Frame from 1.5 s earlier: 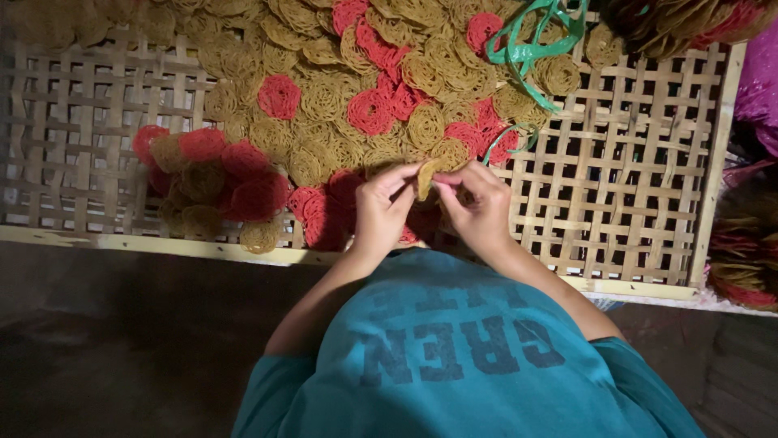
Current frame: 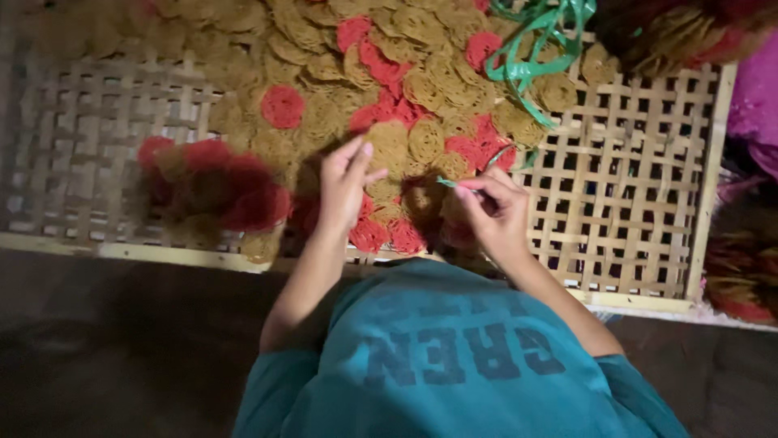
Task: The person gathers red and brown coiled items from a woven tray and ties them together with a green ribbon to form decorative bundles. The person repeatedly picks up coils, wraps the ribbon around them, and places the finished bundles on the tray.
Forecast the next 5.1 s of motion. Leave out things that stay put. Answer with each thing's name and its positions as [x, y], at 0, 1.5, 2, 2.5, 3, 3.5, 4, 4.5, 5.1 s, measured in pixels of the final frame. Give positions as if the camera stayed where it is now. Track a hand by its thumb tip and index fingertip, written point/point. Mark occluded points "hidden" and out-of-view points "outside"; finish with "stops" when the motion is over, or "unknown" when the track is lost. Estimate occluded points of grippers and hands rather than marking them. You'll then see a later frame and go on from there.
brown coil: [387, 146] [430, 174] [436, 188] [453, 203] [454, 191] [462, 202] [468, 211] hidden hidden
brown coil: hidden hidden hidden hidden hidden hidden hidden [419, 162] [437, 179]
left hand: [367, 148]/[375, 132] [408, 181]/[417, 157] [415, 192]/[437, 180] [437, 202]/[442, 197] [448, 197]/[437, 194] [469, 189]/[459, 187] [325, 122]/[325, 100] [412, 177]/[420, 168] [418, 193]/[425, 171]
right hand: [460, 189]/[460, 185] [448, 191]/[454, 187] [450, 193]/[458, 189] [459, 206]/[464, 201] [470, 187]/[477, 189] [472, 210]/[473, 194] [483, 195]/[480, 192] [450, 187]/[453, 182] [449, 187]/[452, 182]

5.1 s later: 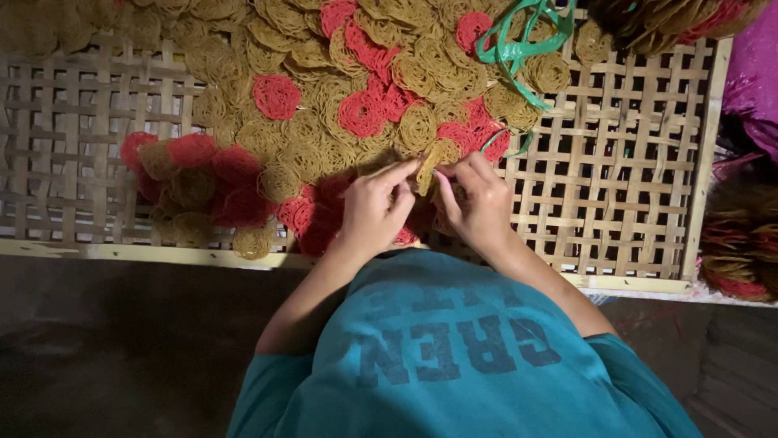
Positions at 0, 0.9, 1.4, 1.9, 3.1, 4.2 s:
green ribbon strung with coils: [447, 219] [461, 215] [467, 211] [447, 220] [450, 225] [448, 214]
brown coil: [428, 168] [452, 189] [465, 200] hidden hidden hidden
brown coil: [344, 50] [344, 50] [342, 38] [407, 150] [433, 163] [441, 189]
left hand: [409, 183]/[415, 160] [461, 170]/[465, 167] [357, 56]/[358, 45] [395, 133]/[401, 128] [420, 158]/[426, 148] [440, 162]/[445, 153]
right hand: [440, 175]/[443, 170] [489, 191]/[488, 172] [489, 184]/[487, 176] [435, 170]/[439, 167] [442, 172]/[447, 169] [449, 183]/[448, 170]

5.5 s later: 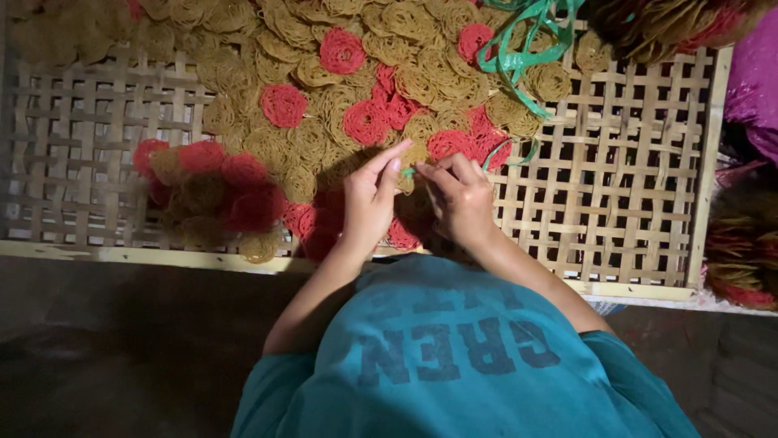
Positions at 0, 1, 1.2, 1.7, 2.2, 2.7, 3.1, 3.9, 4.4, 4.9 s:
green ribbon strung with coils: [445, 221] [450, 217] [455, 218] [460, 211] [448, 222] [450, 223] [449, 222] [458, 221] [447, 207] [460, 203]
brown coil: [411, 164] [451, 191] [455, 197] [460, 191] hidden hidden hidden hidden hidden hidden
red coil: [366, 122] [366, 122] [366, 122] [370, 116] [409, 159] [426, 168] [428, 183] [462, 184] [447, 183] [456, 184]
left hand: [397, 161]/[405, 140] [426, 165]/[438, 154] [453, 172]/[466, 162] [378, 128]/[367, 103] [389, 150]/[404, 146] [411, 174]/[426, 150] [418, 178]/[429, 166] [450, 181]/[457, 165] [422, 152]/[419, 144] [352, 67]/[349, 35]
right hand: [426, 183]/[419, 164] [475, 182]/[472, 170] [479, 183]/[474, 169] [472, 166]/[466, 160] [433, 169]/[436, 166] [438, 173]/[444, 171] [438, 181]/[438, 155] [467, 184]/[474, 171] [483, 186]/[476, 173] [471, 167]/[460, 157]

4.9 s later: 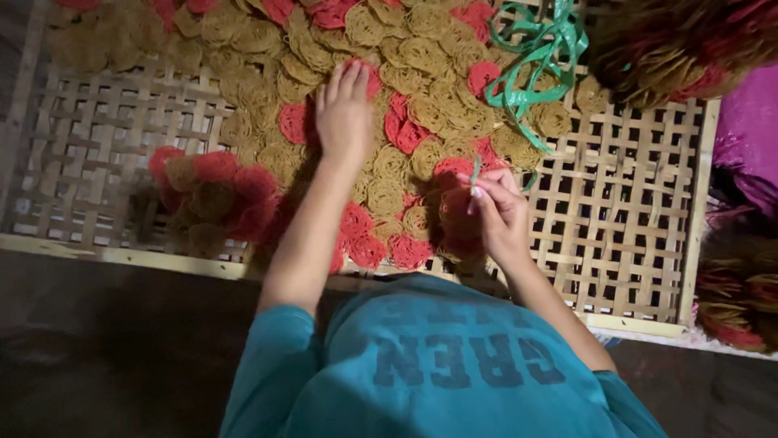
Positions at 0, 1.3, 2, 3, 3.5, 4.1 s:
green ribbon strung with coils: [462, 225] [460, 238] [462, 235] [449, 239] [450, 241] [454, 243]
red coil: [362, 78] [451, 197] [454, 218] hidden hidden hidden
red coil: [298, 123] [298, 123] [298, 121] [424, 186] [431, 195] [439, 207]
left hand: [367, 91]/[367, 62] [440, 187]/[446, 180] [316, 135]/[301, 115] [412, 193]/[416, 179] [415, 200]/[425, 190] [425, 189]/[422, 187]
right hand: [475, 192]/[464, 182] [468, 203]/[466, 191] [474, 202]/[473, 196] [438, 191]/[443, 190] [439, 197]/[440, 175] [452, 204]/[455, 200]

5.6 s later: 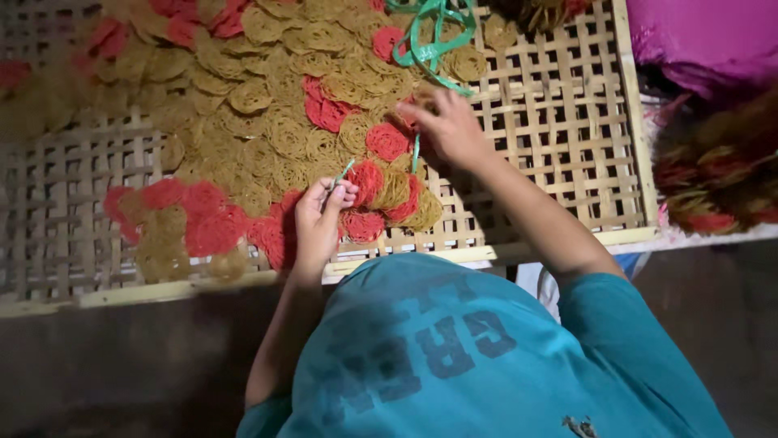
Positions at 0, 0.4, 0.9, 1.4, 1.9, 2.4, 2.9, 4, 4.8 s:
green ribbon strung with coils: [393, 195] [389, 195] [532, 211] [457, 179] [454, 166] [468, 174] [465, 178] [459, 175] [453, 177]
red coil: [362, 184] [356, 216] [502, 211] [419, 177] [410, 164] hidden hidden hidden hidden
brown coil: hidden hidden hidden hidden [326, 157] [326, 157] [330, 163] [345, 174] hidden
left hand: [340, 188]/[348, 188] [317, 211]/[324, 215] [450, 154]/[456, 155] [358, 194]/[361, 189] [362, 199]/[367, 195] [365, 194]/[371, 200] [352, 179]/[339, 171] [365, 183]/[366, 175] [363, 164]/[359, 156]
right hand: [426, 123]/[403, 107] [517, 158]/[517, 164] [581, 180]/[574, 190] [511, 152]/[501, 127] [374, 193]/[375, 188] [380, 198]/[377, 191] [383, 180]/[382, 174] [373, 185]/[378, 175] [390, 173]/[389, 168]

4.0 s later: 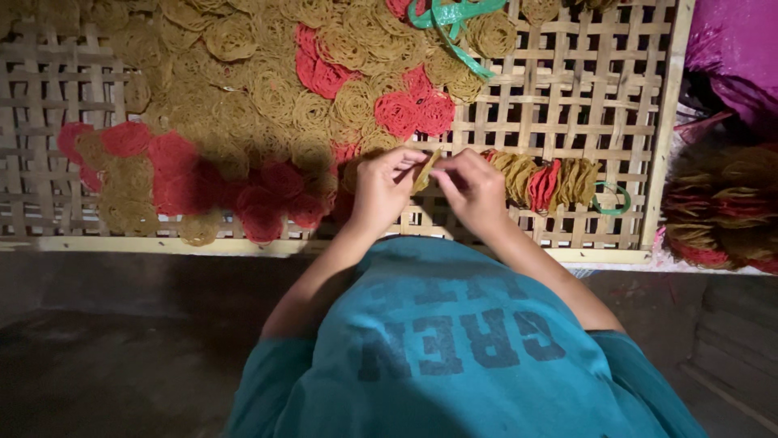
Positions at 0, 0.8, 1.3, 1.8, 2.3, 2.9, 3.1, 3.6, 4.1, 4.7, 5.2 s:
brown coil: hidden hidden [386, 118] [419, 137] [424, 140] [427, 141] [427, 142] [427, 141] [436, 152] [456, 174] [452, 177]
left hand: [422, 165]/[426, 157] [434, 151]/[433, 141] [372, 126]/[367, 114] [406, 148]/[404, 130] [412, 150]/[409, 132] [414, 151]/[410, 133] [415, 151]/[412, 132] [415, 152]/[411, 133] [425, 169]/[428, 154] [436, 155]/[440, 151] [329, 116]/[303, 102]
right hand: [434, 172]/[443, 162] [459, 165]/[457, 156] [442, 152]/[444, 147] [440, 151]/[439, 146] [437, 153]/[438, 148] [443, 154]/[445, 146] [440, 156]/[444, 149] [438, 157]/[442, 150] [442, 158]/[449, 153] [478, 179]/[477, 165] [472, 158]/[471, 156]

